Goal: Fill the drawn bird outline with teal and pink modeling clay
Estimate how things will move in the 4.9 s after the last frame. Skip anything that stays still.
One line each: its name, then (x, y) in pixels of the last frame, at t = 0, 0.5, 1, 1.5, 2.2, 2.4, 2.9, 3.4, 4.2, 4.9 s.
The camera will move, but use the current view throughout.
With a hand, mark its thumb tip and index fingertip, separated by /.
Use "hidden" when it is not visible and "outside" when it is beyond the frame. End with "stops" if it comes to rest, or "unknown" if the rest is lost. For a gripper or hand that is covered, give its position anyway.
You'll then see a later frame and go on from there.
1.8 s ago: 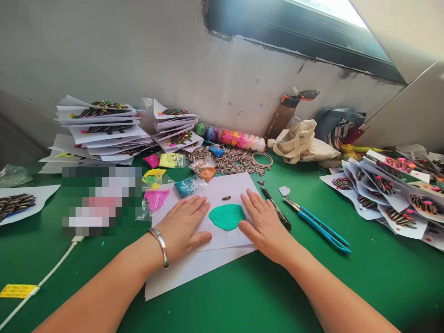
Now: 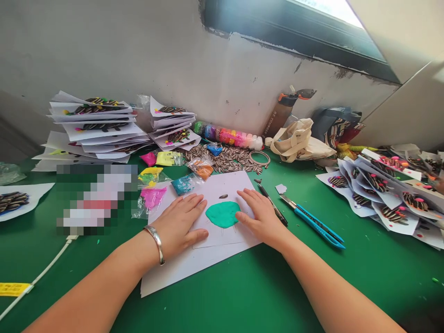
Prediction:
right hand: (238, 213)/(238, 193) (239, 212)/(238, 193) (240, 211)/(238, 195) (224, 223)/(224, 198) (213, 215)/(220, 190) (210, 213)/(215, 190) (209, 212)/(214, 192) (208, 206)/(213, 192) (220, 200)/(218, 189) (223, 194)/(225, 183)

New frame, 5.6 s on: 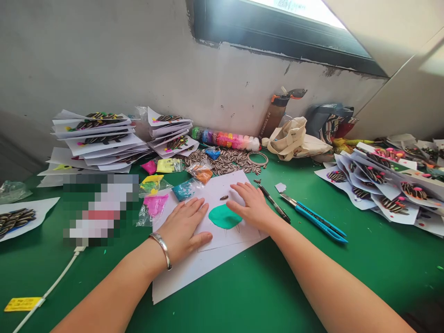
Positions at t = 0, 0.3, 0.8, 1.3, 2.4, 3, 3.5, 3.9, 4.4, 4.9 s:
right hand: (228, 203)/(230, 188) (231, 208)/(230, 192) (229, 215)/(229, 193) (226, 221)/(227, 194) (236, 209)/(231, 194) (236, 208)/(231, 195) (233, 211)/(231, 194) (234, 210)/(231, 195) (237, 204)/(231, 194) (236, 202)/(232, 193)

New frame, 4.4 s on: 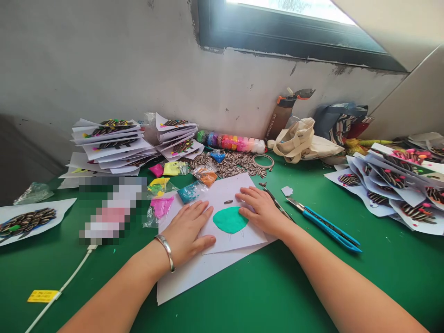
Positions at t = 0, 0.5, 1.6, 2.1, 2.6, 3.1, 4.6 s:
small plastic bag of pink clay: (161, 207) (161, 207) (161, 207) (159, 205) (198, 211) (215, 202) (218, 211)
left hand: (213, 237)/(213, 209) (213, 237)/(213, 209) (214, 234)/(214, 202) (166, 217)/(168, 210) (196, 201)/(197, 204) (214, 204)/(210, 215) (213, 208)/(209, 216)
right hand: (241, 207)/(236, 196) (240, 206)/(236, 195) (238, 213)/(233, 199) (238, 212)/(234, 200) (237, 203)/(230, 189) (222, 198)/(217, 206) (227, 211)/(226, 223)

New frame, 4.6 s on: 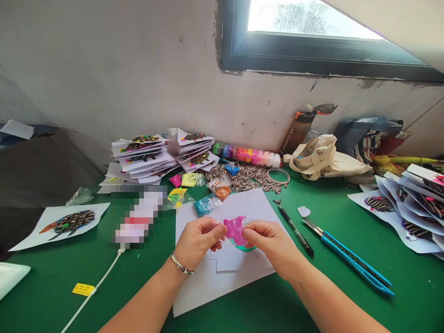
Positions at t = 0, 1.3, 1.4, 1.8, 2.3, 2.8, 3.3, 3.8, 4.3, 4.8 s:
small plastic bag of pink clay: (234, 229) (234, 241) (235, 241) (232, 245) (231, 256) (233, 255) (234, 257) (232, 242) (212, 222) (210, 221)
small piece of pink clay: hidden hidden hidden hidden hidden hidden hidden (240, 239) (246, 226) (245, 229)
left hand: (230, 227)/(224, 233) (237, 234)/(233, 244) (237, 235)/(235, 242) (236, 237)/(233, 244) (240, 240)/(226, 258) (241, 236)/(235, 262) (244, 239)/(233, 261) (237, 230)/(228, 251) (215, 211)/(214, 227) (212, 209)/(207, 224)
right hand: (243, 231)/(241, 242) (242, 239)/(249, 251) (245, 236)/(252, 248) (241, 242)/(246, 254) (236, 256)/(230, 241) (242, 243)/(241, 253) (245, 247)/(244, 257) (242, 239)/(236, 237) (248, 224)/(242, 227) (247, 225)/(247, 229)

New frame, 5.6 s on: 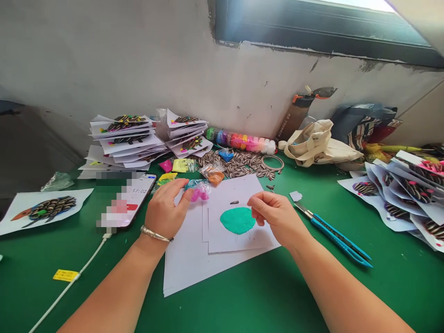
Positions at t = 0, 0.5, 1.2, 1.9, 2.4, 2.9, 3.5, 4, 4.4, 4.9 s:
left hand: (192, 190)/(191, 183) (211, 204)/(212, 202) (213, 206)/(214, 206) (213, 207)/(214, 209) (211, 206)/(213, 209) (213, 211)/(215, 218) (211, 211)/(213, 221) (212, 214)/(215, 221) stops
right hand: (250, 198)/(250, 207) (248, 201)/(248, 209) (251, 199)/(247, 201) (245, 205)/(242, 205) (237, 215)/(233, 210) (228, 220)/(222, 224) (227, 221)/(219, 224) (225, 220)/(215, 223) (224, 224)/(214, 226) (224, 222)/(217, 225)

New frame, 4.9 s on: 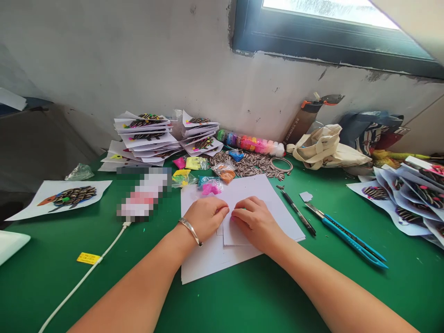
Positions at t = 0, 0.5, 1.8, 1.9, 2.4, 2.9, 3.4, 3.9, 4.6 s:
right hand: (237, 216)/(231, 219) (235, 216)/(230, 220) (245, 224)/(232, 221) (243, 227)/(232, 225) (246, 225)/(232, 220) (248, 224)/(232, 221) (244, 227)/(231, 224) (244, 229)/(231, 228) (249, 226)/(235, 225)

